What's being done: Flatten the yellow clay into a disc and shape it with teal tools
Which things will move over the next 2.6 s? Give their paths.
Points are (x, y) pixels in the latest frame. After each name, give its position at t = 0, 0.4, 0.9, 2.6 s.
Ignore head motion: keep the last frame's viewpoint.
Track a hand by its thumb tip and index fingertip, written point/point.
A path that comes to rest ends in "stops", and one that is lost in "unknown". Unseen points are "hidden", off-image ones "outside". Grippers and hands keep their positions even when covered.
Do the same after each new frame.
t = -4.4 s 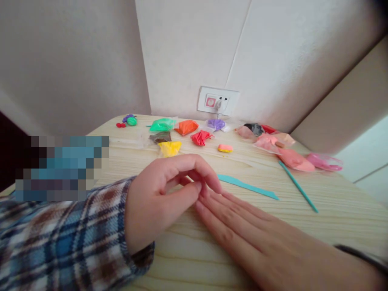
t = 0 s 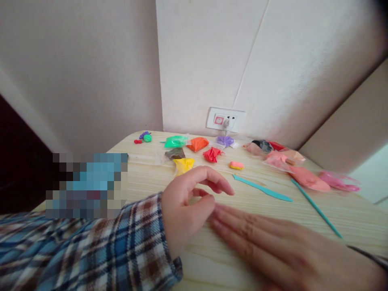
yellow clay piece: hidden hidden (241, 216) (242, 231)
left hand: (216, 200)/(234, 200) (219, 201)/(237, 204) (217, 204)/(234, 191) (234, 237)/(248, 233)

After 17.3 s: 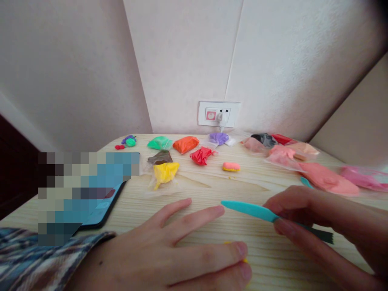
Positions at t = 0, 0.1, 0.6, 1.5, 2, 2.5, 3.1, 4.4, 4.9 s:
yellow clay piece: (244, 260) (245, 260) (246, 282) (245, 274) (247, 281) (235, 262) (236, 263) (230, 254) (247, 263)
left hand: outside/(241, 277) outside/(243, 278) outside/(244, 279) outside/(244, 277) outside/(247, 273) (209, 271)/(244, 261) (222, 273)/(245, 259) (210, 270)/(235, 261) outside/(242, 275)

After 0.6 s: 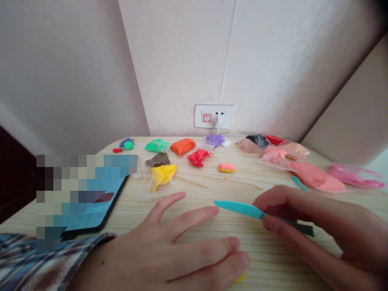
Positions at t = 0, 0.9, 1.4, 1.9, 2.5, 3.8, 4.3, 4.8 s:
yellow clay piece: (240, 277) (239, 270) (241, 276) (231, 259) (231, 261) (226, 252) (240, 259) (240, 257)
teal plastic clay knife: (263, 216) (267, 215) (268, 214) (271, 211) (269, 213) (262, 216) stops
left hand: outside/(239, 275) outside/(239, 273) outside/(241, 269) (206, 269)/(238, 258) (218, 270)/(240, 256) (206, 267)/(230, 258) (217, 290)/(237, 271) outside/(241, 262)
right hand: (264, 222)/(257, 222) (269, 222)/(258, 221) (269, 219)/(258, 218) (267, 217)/(255, 212) (271, 223)/(260, 216) (265, 219)/(255, 223) (264, 219)/(254, 219) (266, 221)/(255, 219)

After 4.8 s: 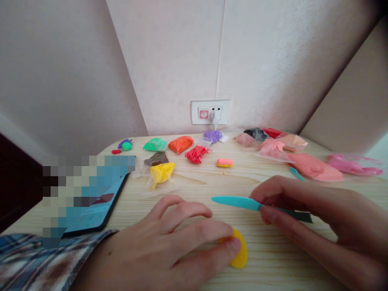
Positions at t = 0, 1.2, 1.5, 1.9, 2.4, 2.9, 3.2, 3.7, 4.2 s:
yellow clay piece: (238, 248) (233, 234) (228, 231) (229, 231) (231, 233) (232, 245) (232, 245) (237, 249) (238, 253)
teal plastic clay knife: (261, 207) (263, 198) (265, 197) (263, 200) (263, 201) (261, 201) (261, 200) (263, 196) (258, 210)
left hand: (211, 286)/(239, 252) (198, 279)/(242, 265) (195, 275)/(240, 265) (202, 282)/(243, 265) (200, 289)/(242, 265) (197, 266)/(237, 258) (199, 250)/(237, 247) outside/(242, 243) outside/(238, 246)
right hand: (263, 212)/(253, 211) (265, 199)/(252, 204) (269, 196)/(254, 203) (270, 198)/(253, 206) (267, 198)/(255, 211) (262, 197)/(256, 213) (261, 196)/(255, 211) (265, 195)/(258, 206) (264, 210)/(253, 223)

